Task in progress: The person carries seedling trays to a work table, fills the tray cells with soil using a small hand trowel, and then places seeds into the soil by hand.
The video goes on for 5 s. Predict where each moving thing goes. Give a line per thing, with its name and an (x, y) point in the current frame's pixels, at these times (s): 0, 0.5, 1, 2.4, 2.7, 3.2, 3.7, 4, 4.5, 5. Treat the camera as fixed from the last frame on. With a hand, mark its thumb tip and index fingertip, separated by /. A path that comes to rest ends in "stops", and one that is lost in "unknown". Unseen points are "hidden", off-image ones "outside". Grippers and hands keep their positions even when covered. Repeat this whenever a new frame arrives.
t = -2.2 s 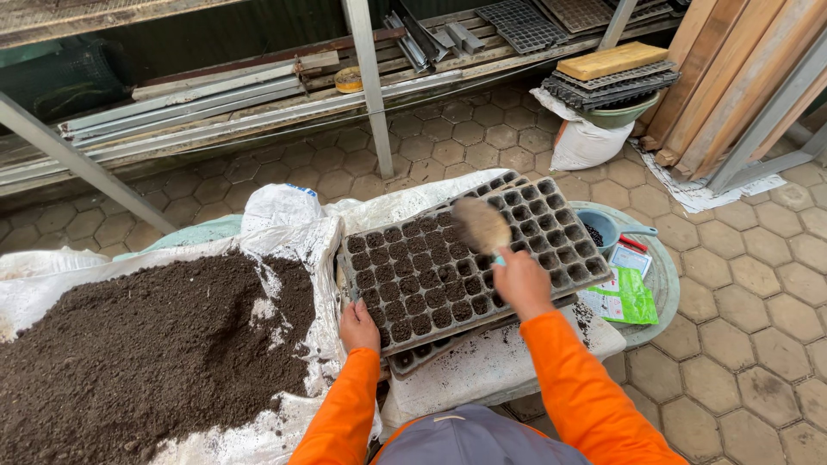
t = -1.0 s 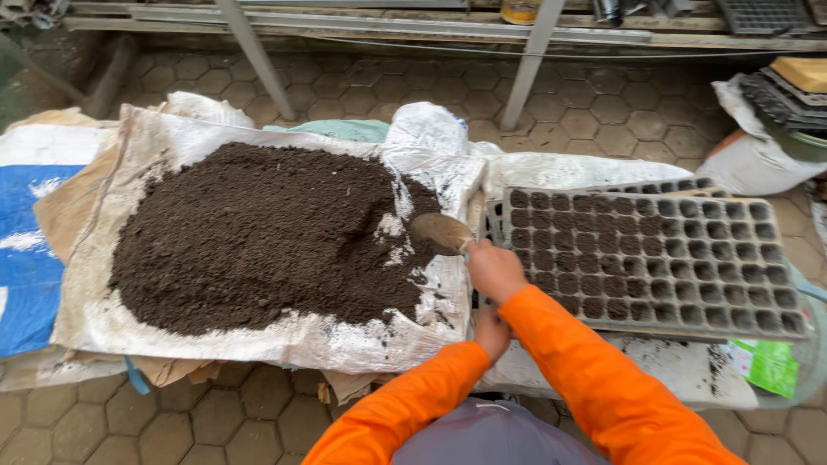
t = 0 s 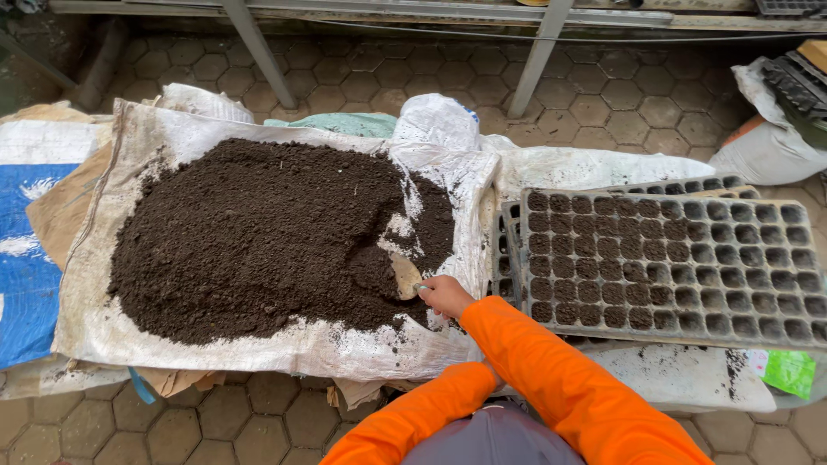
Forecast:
small hand trowel with teal handle: (407, 276) (474, 243) (672, 281) (719, 287) (735, 289) (644, 294) (731, 295) (720, 321) (715, 318) (732, 311)
grey plastic seedling tray: (672, 267) (654, 257) (640, 261) stops
left hand: (525, 355)/(527, 333) (495, 278)/(506, 282) (510, 249)/(507, 251) stops
right hand: (421, 291)/(420, 289) (504, 273)/(495, 265) (683, 322)/(680, 309) (739, 333)/(743, 315) (754, 338)/(758, 317) (662, 351)/(668, 328) (733, 356)/(743, 334) (729, 387)/(736, 364) (724, 383)/(730, 360) (737, 379)/(747, 357)

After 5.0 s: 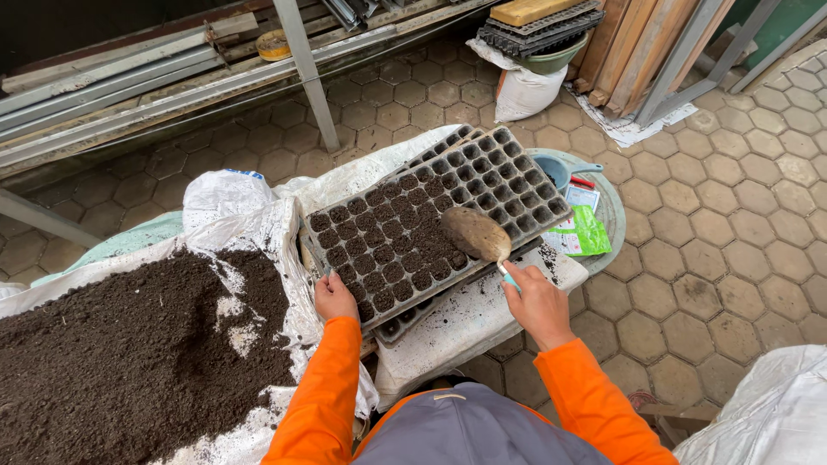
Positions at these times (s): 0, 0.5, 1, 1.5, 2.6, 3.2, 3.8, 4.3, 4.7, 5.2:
small hand trowel with teal handle: (481, 238) (475, 247) (463, 228) (454, 220) (325, 243) (270, 333) (249, 350) (268, 292) (409, 223) (462, 172)
grey plastic seedling tray: (435, 223) (439, 223) (439, 226) (438, 228) (454, 216) (442, 223) (443, 219) (451, 217) (440, 226) (437, 226)
left hand: (332, 273)/(331, 276) (334, 272)/(331, 275) (334, 273)/(331, 276) (333, 273)/(331, 277) (347, 289)/(348, 285) (398, 330)/(397, 309) (407, 359)/(407, 333) (344, 307)/(341, 294) (332, 262)/(327, 260) (334, 263)/(325, 263)
right hand: (507, 285)/(507, 265) (506, 290)/(504, 270) (483, 262)/(484, 246) (470, 248)/(471, 235) (367, 271)/(363, 250) (297, 328)/(299, 323) (265, 353)/(271, 350) (307, 305)/(302, 301) (431, 243)/(431, 232) (479, 197)/(480, 188)

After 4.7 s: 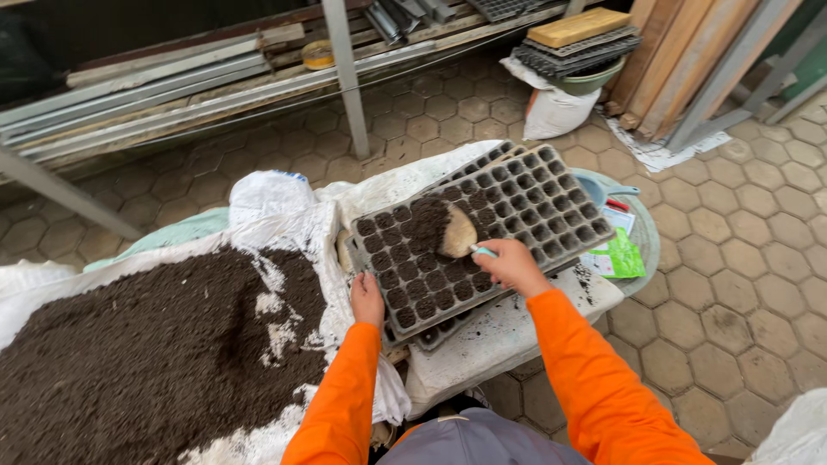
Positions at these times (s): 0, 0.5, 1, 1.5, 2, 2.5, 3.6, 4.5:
small hand trowel with teal handle: (455, 236) (509, 188) (483, 192) (475, 178) (508, 186) (526, 202) (275, 258) (279, 330)
grey plastic seedling tray: (478, 240) (474, 240) (476, 237) (476, 236) (479, 235) (482, 236) (499, 224) (477, 229)
left hand: (369, 271)/(362, 268) (370, 273)/(361, 271) (368, 274)/(358, 273) (367, 274)/(356, 272) (368, 274)/(359, 274) (369, 274)/(360, 274) (430, 324)/(413, 303) (442, 370)/(445, 353)
right hand: (478, 257)/(475, 246) (526, 213)/(525, 204) (503, 216)/(505, 209) (492, 201)/(495, 197) (526, 212)/(525, 200) (550, 226)/(549, 214) (316, 274)/(310, 261) (303, 344)/(301, 339)

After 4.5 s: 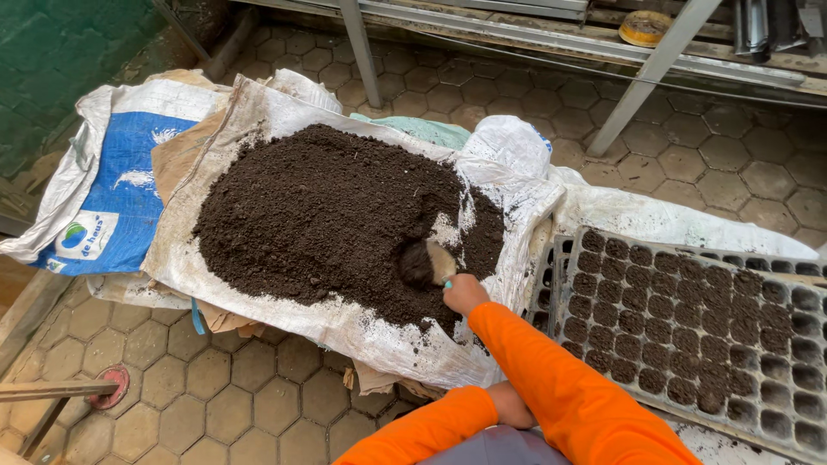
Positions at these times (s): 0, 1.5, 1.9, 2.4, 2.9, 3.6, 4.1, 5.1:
small hand trowel with teal handle: (438, 264) (796, 403) outside outside (758, 385) (785, 394) outside outside
grey plastic seedling tray: (704, 333) (703, 343) (709, 345) (728, 351) (719, 348) (720, 348) (720, 349) (712, 338)
left hand: (545, 417)/(558, 406) (552, 281)/(545, 265) (549, 267)/(536, 250) (562, 270)/(548, 240) (551, 269)/(544, 247) (551, 273)/(548, 249) (554, 275)/(553, 251) (543, 280)/(542, 252)
right hand: (447, 289)/(447, 283) (804, 458)/(818, 447) outside outside (789, 454)/(788, 434) outside/(818, 448) outside outside

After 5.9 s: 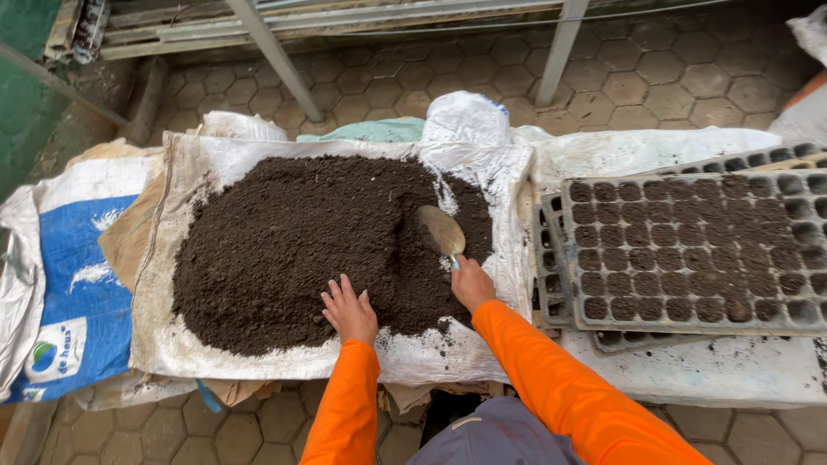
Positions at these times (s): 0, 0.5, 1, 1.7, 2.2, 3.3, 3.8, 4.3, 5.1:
small hand trowel with teal handle: (443, 234) (435, 274) (473, 255) (765, 220) outside (814, 185) outside outside outside
left hand: (363, 292)/(343, 276) (376, 275)/(359, 259) (412, 246)/(394, 226) (682, 217)/(671, 185) (743, 221)/(730, 191) (718, 221)/(698, 192) (765, 233)/(739, 204) (725, 224)/(704, 195) outside/(799, 226)
right hand: (453, 270)/(457, 260) (439, 302)/(436, 305) (497, 293)/(488, 284) (779, 267)/(763, 257) outside (826, 231)/outside outside outside outside

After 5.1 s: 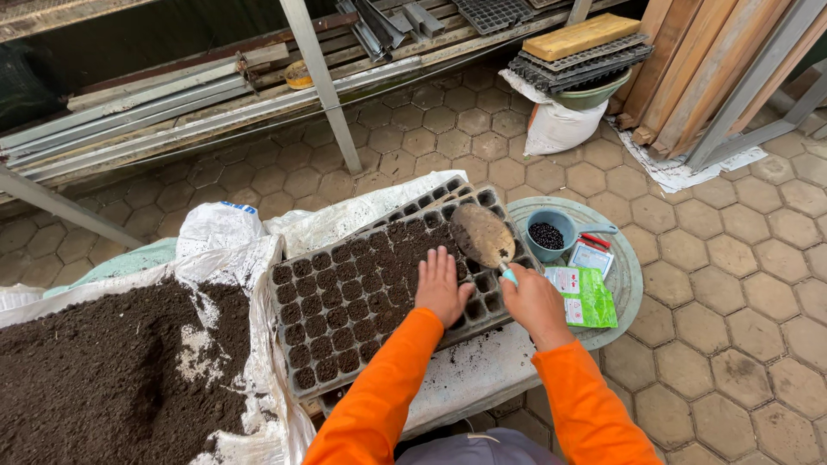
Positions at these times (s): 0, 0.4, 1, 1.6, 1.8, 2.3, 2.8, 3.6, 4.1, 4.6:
small hand trowel with teal handle: (486, 238) (479, 236) (187, 332) (204, 371) (208, 394) (208, 387) (271, 325) (482, 250) (503, 224) (495, 222)
left hand: (472, 282)/(450, 252) (475, 318)/(461, 286) (158, 361)/(132, 354) (123, 410)/(102, 405) (129, 404)/(110, 397) (147, 385)/(131, 376) (239, 303)/(228, 285) (453, 265)/(440, 246) (463, 257)/(448, 238) (462, 254)/(444, 235)
right hand: (504, 279)/(511, 264) (493, 281)/(502, 265) (213, 361)/(222, 342) (223, 407)/(228, 392) (222, 435)/(229, 420) (216, 421)/(218, 420) (303, 361)/(301, 352) (500, 284)/(510, 268) (520, 265)/(526, 247) (517, 269)/(519, 250)

